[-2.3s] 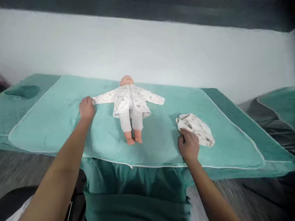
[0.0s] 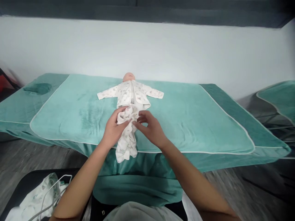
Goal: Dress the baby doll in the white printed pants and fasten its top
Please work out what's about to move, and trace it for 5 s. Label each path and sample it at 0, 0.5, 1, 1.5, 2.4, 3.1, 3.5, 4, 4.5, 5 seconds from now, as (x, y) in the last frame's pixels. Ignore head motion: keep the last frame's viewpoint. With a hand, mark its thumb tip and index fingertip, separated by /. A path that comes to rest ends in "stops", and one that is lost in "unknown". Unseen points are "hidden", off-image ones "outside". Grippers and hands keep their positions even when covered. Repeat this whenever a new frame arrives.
white printed baby pants: (127, 132) (124, 129) (126, 127) (133, 129) (128, 132) (132, 148) (139, 131) (146, 127) (142, 117) (140, 115)
baby doll: (131, 98) (131, 98) (131, 98) (131, 98) (131, 98) (131, 98) (131, 98) (131, 98) (140, 94) (138, 94)
left hand: (131, 120)/(128, 108) (125, 107)/(113, 109) (117, 99)/(113, 102) (135, 112)/(133, 106) (128, 117)/(126, 112) (133, 138)/(134, 133) (137, 121)/(138, 119) (149, 121)/(148, 115) (140, 103)/(144, 99) (139, 106)/(142, 100)
right hand: (133, 122)/(134, 116) (134, 119)/(140, 119) (130, 120)/(135, 120) (134, 100)/(130, 107) (131, 141)/(126, 133) (139, 143)/(136, 142) (145, 122)/(144, 122) (151, 117)/(147, 114) unknown

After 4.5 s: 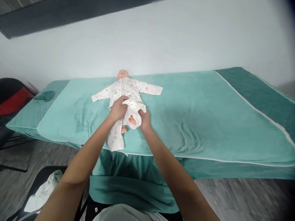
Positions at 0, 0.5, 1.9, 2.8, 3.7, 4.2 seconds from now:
white printed baby pants: (126, 120) (127, 118) (115, 124) (114, 124) (123, 134) (123, 135)
baby doll: (126, 95) (126, 95) (118, 102) stops
left hand: (126, 106)/(130, 100) (126, 108)/(129, 101) (115, 104)/(115, 104) (111, 107)/(114, 108) (112, 133)/(113, 134) (115, 131)/(118, 132)

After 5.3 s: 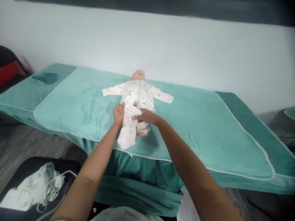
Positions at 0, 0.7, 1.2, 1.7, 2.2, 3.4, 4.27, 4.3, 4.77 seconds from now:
white printed baby pants: (130, 125) (131, 128) (131, 125) (130, 121) (129, 122) (131, 120) (133, 120) stops
left hand: (124, 102)/(122, 112) (120, 113)/(119, 113) (124, 123)/(124, 127) (123, 108)/(122, 111) (123, 123)/(121, 128) (123, 127)/(123, 126) (117, 114)/(118, 113) (117, 112)/(117, 111) (133, 106)/(131, 102)
right hand: (132, 119)/(133, 117) (131, 122)/(131, 120) (134, 115)/(133, 116) (135, 113)/(133, 114) (133, 125)/(129, 118) (134, 116)/(136, 118) (139, 112)/(139, 111) (142, 111)/(141, 111) (142, 107)/(143, 103)

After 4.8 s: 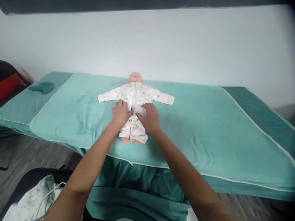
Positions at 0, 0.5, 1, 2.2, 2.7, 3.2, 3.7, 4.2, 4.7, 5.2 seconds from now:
white printed baby pants: (133, 128) (133, 128) (131, 127) (134, 129) (135, 130) (133, 126) (133, 118) stops
left hand: (130, 112)/(128, 107) (102, 106)/(100, 105) (118, 119)/(119, 117) (125, 123)/(125, 124) (132, 123)/(132, 126) (126, 111)/(125, 111) (125, 97)/(123, 100) (122, 108)/(122, 106) (124, 111)/(121, 109) (122, 106)/(117, 106)
right hand: (138, 112)/(140, 109) (167, 102)/(166, 106) (142, 119)/(143, 117) (147, 119)/(144, 116) (148, 119)/(144, 117) (147, 117)/(145, 117) (145, 99)/(146, 102) (146, 105)/(146, 106) (146, 111)/(145, 110) (148, 101)/(149, 103)

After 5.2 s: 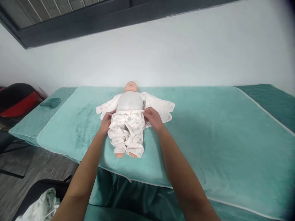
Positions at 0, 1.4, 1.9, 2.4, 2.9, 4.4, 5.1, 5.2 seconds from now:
white printed baby pants: (127, 131) (131, 129) (132, 129) (132, 130) (133, 130) (130, 129) (134, 127) (134, 127)
right hand: (142, 112)/(144, 114) (140, 112)/(138, 111) (140, 112)/(138, 111) (141, 112)/(138, 111) (143, 112)/(144, 109) (136, 109)/(142, 109) (137, 97)/(142, 99) (138, 97)/(140, 99)

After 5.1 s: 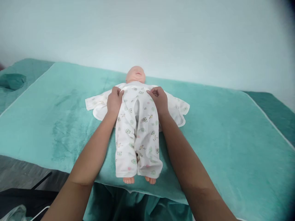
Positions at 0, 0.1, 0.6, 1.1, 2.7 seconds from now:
left hand: (122, 92)/(120, 94) (122, 91)/(121, 93) (119, 99)/(120, 100) (122, 115)/(123, 108) (124, 111)/(126, 105)
right hand: (146, 90)/(151, 94) (147, 91)/(149, 94) (152, 99)/(152, 98) (151, 108)/(151, 106) (150, 114)/(150, 107)

